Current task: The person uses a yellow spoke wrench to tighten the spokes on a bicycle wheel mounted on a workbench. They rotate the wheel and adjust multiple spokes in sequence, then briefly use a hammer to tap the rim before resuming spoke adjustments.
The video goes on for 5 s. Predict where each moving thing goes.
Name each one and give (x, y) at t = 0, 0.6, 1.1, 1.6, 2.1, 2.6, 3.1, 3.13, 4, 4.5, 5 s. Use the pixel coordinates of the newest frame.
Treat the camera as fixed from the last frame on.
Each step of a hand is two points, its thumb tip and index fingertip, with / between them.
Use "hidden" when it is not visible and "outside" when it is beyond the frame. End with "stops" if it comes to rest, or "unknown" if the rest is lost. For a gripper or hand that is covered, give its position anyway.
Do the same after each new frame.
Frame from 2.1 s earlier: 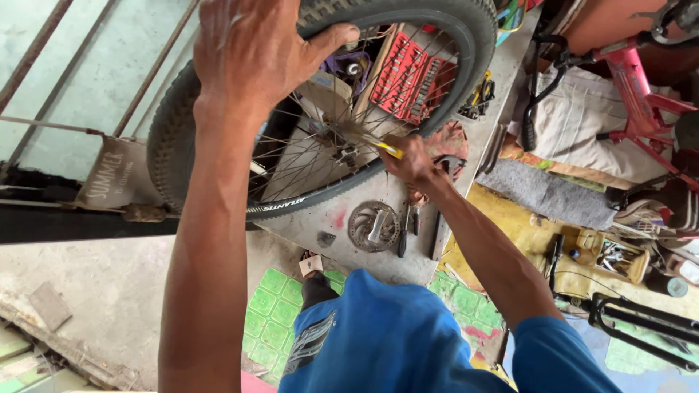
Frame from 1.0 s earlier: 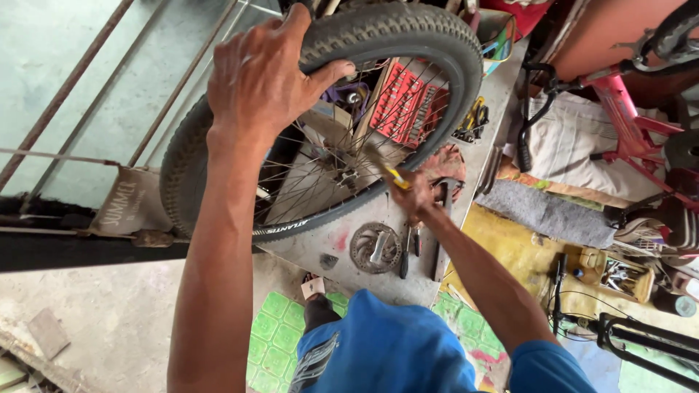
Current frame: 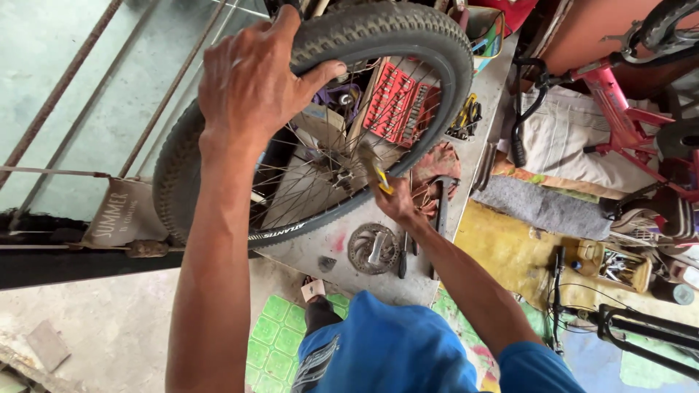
bicycle wheel with black knobby tire: (317, 135) (319, 136) (323, 138) (320, 136) (320, 136) (322, 138) (319, 140) (321, 140) (323, 169) (319, 162) (314, 154)
yellow-handled wire brush: (379, 175) (377, 185) (389, 186) (385, 190) (385, 179) (383, 187) (374, 185) (370, 184) (451, 172) (392, 192) (391, 187)
left hand: (339, 73)/(289, 17) (341, 72)/(293, 16) (351, 75)/outside (347, 74)/outside (348, 74)/outside (352, 76)/outside (347, 81)/(296, 27) (348, 82)/(298, 25) (348, 127)/(295, 79) (339, 115)/(286, 59) (333, 96)/(277, 42)
right hand: (368, 177)/(370, 183) (352, 192)/(350, 201) (362, 188)/(359, 200) (357, 201)/(356, 213) (361, 188)/(363, 204) (365, 191)/(369, 205) (369, 188)/(377, 191) (367, 187)/(374, 189) (437, 152)/(424, 151) (377, 189)/(377, 196) (387, 188)/(387, 180)

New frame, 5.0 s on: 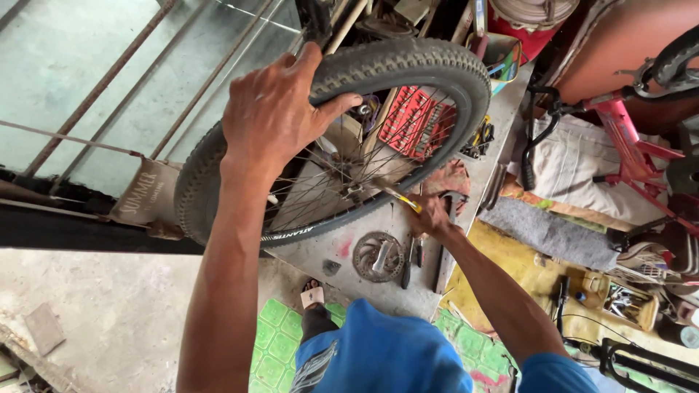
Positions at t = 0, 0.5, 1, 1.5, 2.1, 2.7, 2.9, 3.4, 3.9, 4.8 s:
bicycle wheel with black knobby tire: (334, 153) (333, 148) (332, 143) (329, 140) (334, 141) (329, 159) (332, 175) (323, 176) (298, 178) (306, 156)
yellow-handled wire brush: (401, 198) (397, 203) (394, 210) (394, 195) (385, 189) (451, 194) (437, 186) (440, 161) (431, 130) (362, 203)
left hand: (357, 100)/(311, 46) (355, 94)/(311, 41) (352, 92)/(308, 40) (345, 91)/(300, 35) (358, 91)/(311, 38) (336, 119)/(286, 84) (341, 146)/(292, 120) (253, 198)/(212, 173) (310, 131)/(263, 92) (337, 83)/(284, 36)
right hand: (396, 198)/(397, 191) (384, 201)/(384, 205) (379, 211)/(380, 214) (387, 196)/(388, 197) (377, 188)/(379, 192) (427, 185)/(418, 183) (427, 166)/(413, 163) (417, 144)/(411, 142) (391, 125)/(389, 125) (351, 203)/(357, 215)

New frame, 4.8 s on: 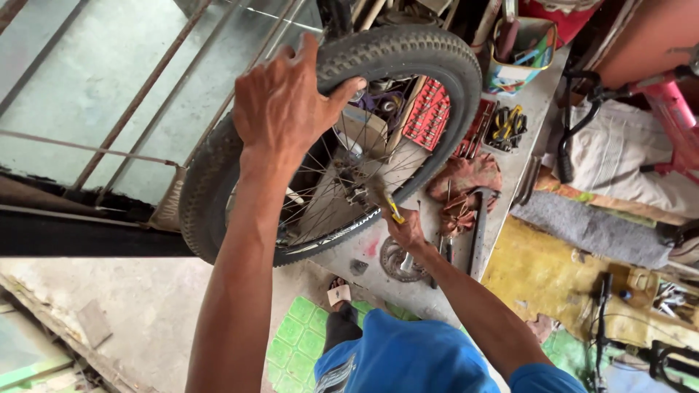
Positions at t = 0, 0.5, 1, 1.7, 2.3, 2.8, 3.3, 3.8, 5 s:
yellow-handled wire brush: (388, 202) (396, 199) (397, 202) (384, 185) (389, 196) (391, 208) (397, 203) (393, 207) (393, 218)
left hand: (362, 83)/(308, 39) (365, 73)/(314, 25) (360, 73)/(311, 24) (367, 69)/(325, 14) (367, 65)/(321, 28) (367, 66)/(321, 21) (367, 66)/(320, 16) (369, 68)/(323, 18) (356, 75)/(310, 21)
right hand: (377, 201)/(383, 214) (385, 199)/(390, 210) (382, 199)/(388, 212) (373, 190)/(378, 200) (381, 195)/(386, 204) (380, 210)/(383, 222) (381, 210)/(382, 226) (372, 217)/(371, 232) (378, 222)/(380, 230)

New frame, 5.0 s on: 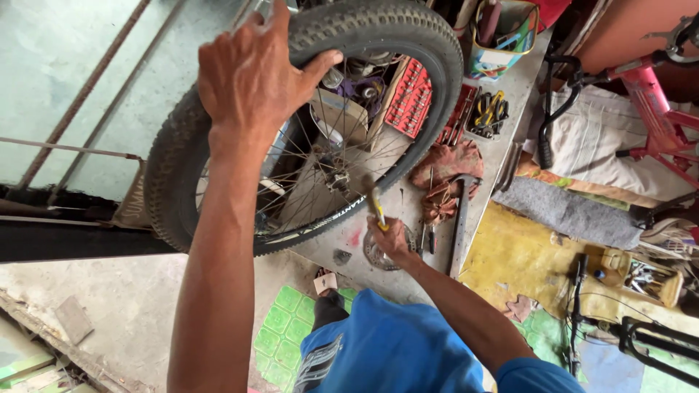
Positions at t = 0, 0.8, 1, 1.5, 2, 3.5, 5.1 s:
yellow-handled wire brush: (376, 207) (377, 211) (410, 212) (468, 189) (449, 185) hidden (440, 187)
left hand: (331, 60)/(280, 1) (347, 58)/(295, 3) (341, 57)/outside (350, 56)/outside (342, 59)/(296, 27) (394, 68)/(344, 19) (387, 55)/outside
right hand: (361, 212)/(363, 220) (368, 222)/(372, 224) (395, 224)/(399, 233) (452, 192)/(466, 197) (443, 191)/(477, 168) (419, 170)/(427, 155) (433, 137)/(422, 119)

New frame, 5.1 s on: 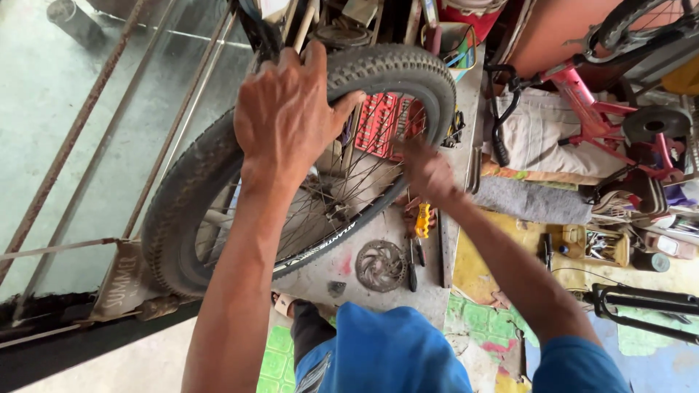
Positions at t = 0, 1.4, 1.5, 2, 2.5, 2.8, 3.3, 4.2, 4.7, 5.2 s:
left hand: (360, 92)/(309, 46) (355, 98)/(304, 61) (354, 100)/(302, 63) (355, 100)/(303, 65) (364, 101)/(311, 67) (356, 102)/(301, 68) (351, 102)/(297, 64) (350, 100)/(296, 65) (368, 97)/(316, 50) (359, 94)/(307, 56)
right hand: (405, 155)/(390, 141) (408, 153)/(397, 134) (415, 146)/(406, 125) (411, 146)/(398, 126) (422, 125)/(419, 121) (373, 176)/(374, 181) (376, 171)/(379, 180) (377, 169)/(370, 177) (375, 169)/(373, 166) (379, 164)/(380, 155)

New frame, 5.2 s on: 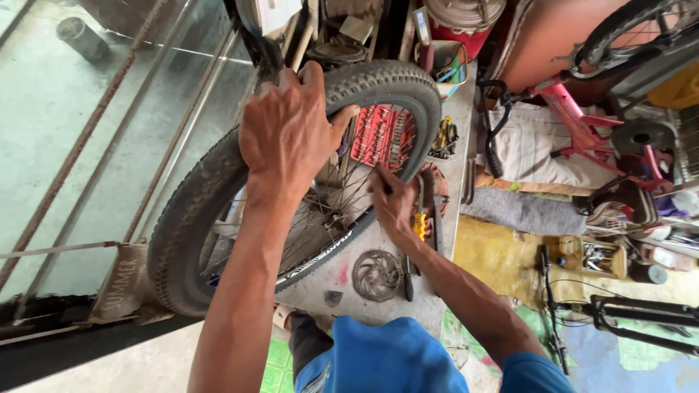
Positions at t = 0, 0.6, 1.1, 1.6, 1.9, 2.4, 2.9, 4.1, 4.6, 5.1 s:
left hand: (354, 106)/(304, 71) (343, 107)/(294, 73) (358, 106)/(312, 71) (362, 109)/(317, 66) (363, 109)/(319, 62) (348, 110)/(298, 78) (338, 113)/(288, 76) (342, 109)/(291, 69) (330, 110)/(279, 72) (333, 110)/(281, 66)
right hand: (375, 174)/(376, 166) (375, 201)/(364, 193) (378, 192)/(364, 179) (382, 189)/(369, 176) (383, 189)/(368, 174) (406, 149)/(393, 131) (404, 152)/(389, 131) (370, 195)/(370, 196) (359, 223)/(339, 203) (356, 217)/(343, 211)

